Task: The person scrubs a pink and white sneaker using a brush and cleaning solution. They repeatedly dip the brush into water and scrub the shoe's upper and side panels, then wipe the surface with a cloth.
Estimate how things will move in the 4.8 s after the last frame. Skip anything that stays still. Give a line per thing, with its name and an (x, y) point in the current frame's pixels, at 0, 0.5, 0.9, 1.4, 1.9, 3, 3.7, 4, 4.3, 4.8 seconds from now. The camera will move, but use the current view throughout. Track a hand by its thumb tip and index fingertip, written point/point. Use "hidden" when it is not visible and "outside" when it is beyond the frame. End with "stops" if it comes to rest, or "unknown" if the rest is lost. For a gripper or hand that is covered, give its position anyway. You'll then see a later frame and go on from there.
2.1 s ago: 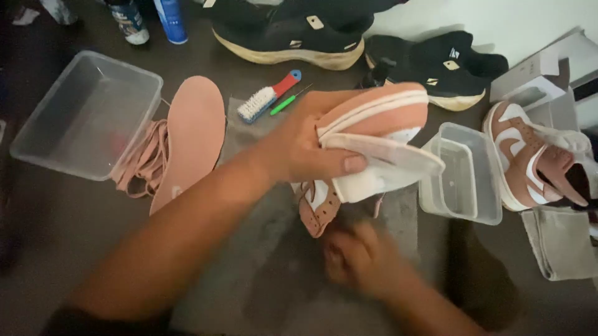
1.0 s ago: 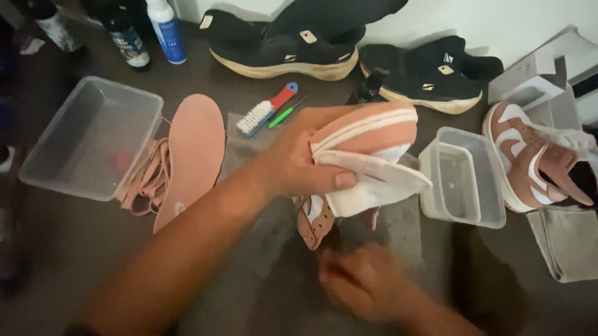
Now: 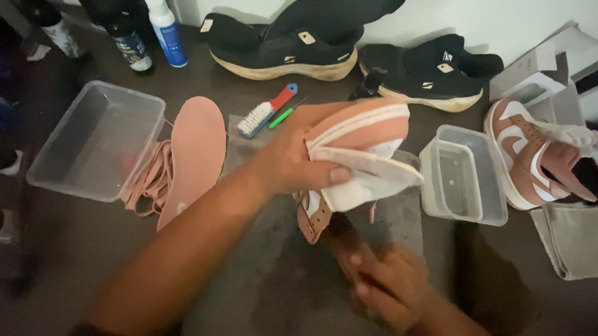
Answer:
pink and white sneaker: (349, 165) (339, 151) (340, 148) (344, 159) (346, 168) (361, 178) (365, 176) (366, 176) (366, 175) (368, 180)
wooden brush with dark bristles: (352, 254) (343, 261) (333, 227) (331, 237) (330, 242) (336, 245) (334, 245) (338, 248) (339, 243) (332, 244)
left hand: (347, 174)/(385, 106) (337, 156)/(349, 139) (338, 153)/(352, 133) (341, 168)/(358, 140) (344, 174)/(380, 129) (357, 195)/(406, 123) (363, 189)/(400, 119) (362, 191)/(399, 119) (364, 189)/(401, 118) (364, 198)/(397, 124)
right hand: (362, 287)/(363, 287) (354, 301)/(361, 294) (332, 253)/(325, 245) (322, 271)/(325, 272) (324, 272)/(322, 273) (323, 268)/(319, 257) (329, 270)/(320, 258) (334, 273)/(326, 263) (325, 255)/(314, 244) (324, 257)/(317, 245)

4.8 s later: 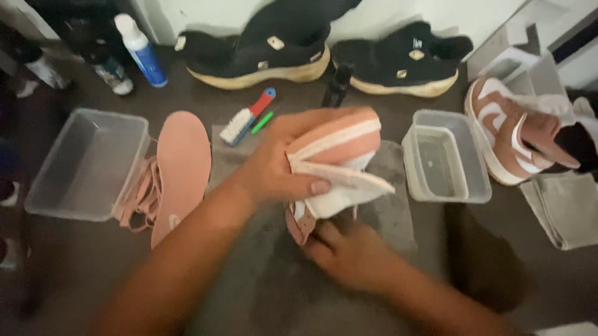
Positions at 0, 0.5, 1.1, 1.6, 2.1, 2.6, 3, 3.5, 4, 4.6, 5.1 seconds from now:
pink and white sneaker: (329, 169) (323, 165) (348, 205) (341, 206) (317, 205) (308, 203) (345, 214) (339, 207) (345, 208) (323, 203) (327, 208)
wooden brush with dark bristles: (318, 236) (405, 252) hidden hidden (386, 179) (368, 185) stops
dark brown cloth: (482, 259) (482, 259) (482, 259) (482, 259) (482, 259) (482, 259) (482, 259) (406, 299) (381, 259) (330, 303) (366, 310)
left hand: (325, 186)/(351, 114) (336, 186)/(359, 115) (346, 271)/(398, 177) (345, 269)/(394, 171) (285, 247)/(367, 127) (294, 241)/(357, 128) (327, 256)/(390, 150) (320, 240)/(389, 143) (338, 239)/(377, 140) (319, 228)/(339, 144) (324, 237)/(341, 149)
right hand: (315, 250)/(306, 239) (437, 281)/(444, 252) (370, 221)/(377, 204) (372, 201)/(375, 180) (374, 179)/(372, 162) (454, 215)/(462, 190) (479, 230)/(500, 221) (416, 293)/(413, 269) (302, 233)/(291, 216) (281, 251)/(273, 243) (317, 263)/(305, 271)

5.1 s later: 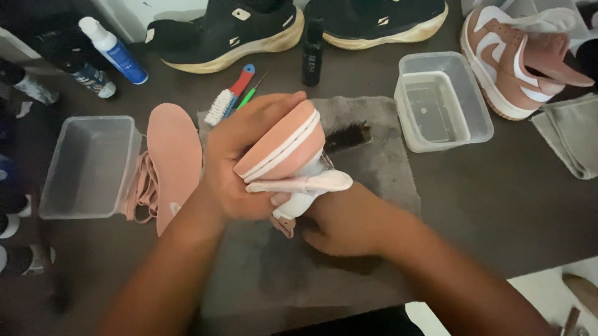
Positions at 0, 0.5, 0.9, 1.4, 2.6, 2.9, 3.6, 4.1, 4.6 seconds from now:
pink and white sneaker: (288, 163) (276, 157) (282, 162) (294, 167) (286, 165) (277, 157) (254, 175) (248, 161) (254, 162)
wooden brush with dark bristles: (344, 138) (344, 138) (344, 138) (344, 138) (344, 138) (344, 138) (344, 138) (338, 142) (335, 149)
dark brown cloth: (350, 261) (305, 216) hidden hidden (471, 217) (477, 207) (481, 194) stops
left hand: (288, 192)/(293, 100) (274, 180)/(285, 93) (286, 187)/(287, 100) (294, 195)/(306, 103) (271, 192)/(289, 99) (260, 180)/(268, 91) (246, 100)/(267, 118) (241, 91)/(261, 106) (227, 81)/(258, 93)
right hand: (307, 226)/(294, 234) (299, 218)/(305, 197) (297, 239)/(267, 202) (292, 228)/(261, 197) (508, 230)/(506, 192) (492, 207)/(506, 173) (359, 172)/(346, 134) (354, 157)/(357, 118) (336, 162)/(357, 115)

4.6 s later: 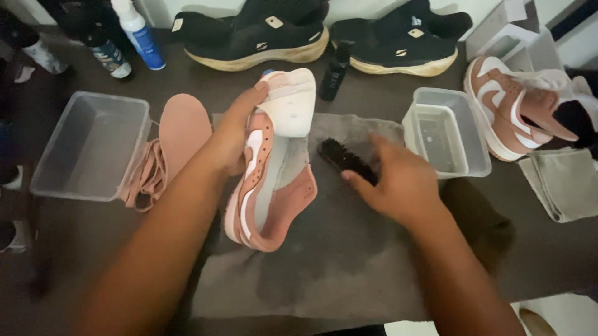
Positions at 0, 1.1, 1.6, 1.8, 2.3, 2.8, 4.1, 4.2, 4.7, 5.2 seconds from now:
pink and white sneaker: (271, 166) (261, 158) (253, 156) (252, 155) (254, 156) (254, 155) (257, 151) stops
small black bottle: (335, 73) (335, 72) (363, 104) (360, 120) (363, 132) (372, 123) stops
left hand: (263, 85)/(283, 100) (256, 74)/(277, 100) (241, 82)/(270, 103) (238, 82)/(267, 103) (241, 77)/(268, 101) (238, 79)/(263, 100) (249, 80)/(275, 96) (247, 80)/(272, 96) (264, 72)/(288, 93) (253, 77)/(278, 99)
right hand: (348, 177)/(372, 136) (320, 74)/(342, 60) (362, 117)/(366, 82) (365, 129)/(364, 96) (364, 142)/(365, 112) (367, 143)/(361, 119) (374, 133)/(364, 118) (374, 133)/(364, 118) (374, 132)/(364, 117) (375, 130)/(366, 112)

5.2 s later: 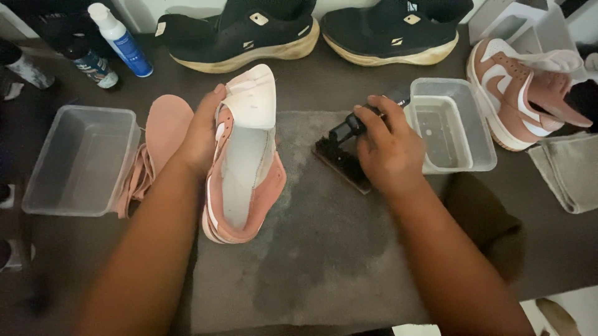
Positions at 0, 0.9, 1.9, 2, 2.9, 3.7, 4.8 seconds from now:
wooden brush with dark bristles: (342, 166) (342, 166) (342, 166) (342, 166) (343, 166) (464, 126) (460, 138)
small black bottle: (367, 119) (364, 117) (348, 85) (350, 83) stops
left hand: (230, 82)/(263, 102) (225, 86)/(258, 109) (225, 84)/(261, 105) (222, 85)/(258, 106) (223, 84)/(259, 106) (217, 87)/(247, 105) (203, 93)/(227, 106)
right hand: (368, 128)/(357, 110) (362, 132)/(357, 105) (344, 87)/(364, 72) (347, 84)/(368, 69) (337, 191)/(368, 169) (449, 152)/(474, 126) (457, 140)/(459, 130)

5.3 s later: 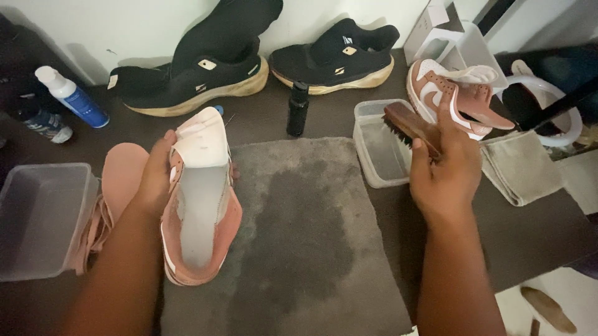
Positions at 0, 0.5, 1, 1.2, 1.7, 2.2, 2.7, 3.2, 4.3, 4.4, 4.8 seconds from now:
pink and white sneaker: (201, 199) (202, 199) (209, 206) (216, 209) (220, 210) (220, 211) (225, 213) (219, 212) stops
wooden brush with dark bristles: (415, 131) (413, 133) (293, 209) (266, 244) (266, 253) (264, 254) (277, 244) (285, 222) (278, 256) (296, 208) (277, 256)
left hand: (161, 134)/(184, 139) (169, 132)/(191, 135) (206, 130)/(228, 152) (214, 135)/(231, 154) (224, 141)/(236, 157) (228, 144)/(235, 164) (233, 148)/(238, 159) (229, 146)/(229, 170) (221, 146)/(225, 169) (222, 146)/(223, 165) (223, 145)/(231, 163)
right hand: (418, 138)/(441, 100) (425, 138)/(435, 114) (307, 229)/(293, 205) (268, 265)/(245, 252) (262, 279)/(238, 262) (256, 272)/(238, 267) (276, 256)/(280, 258) (287, 238)/(279, 226) (292, 275)/(268, 258) (301, 223)/(281, 207) (289, 272)/(263, 256)

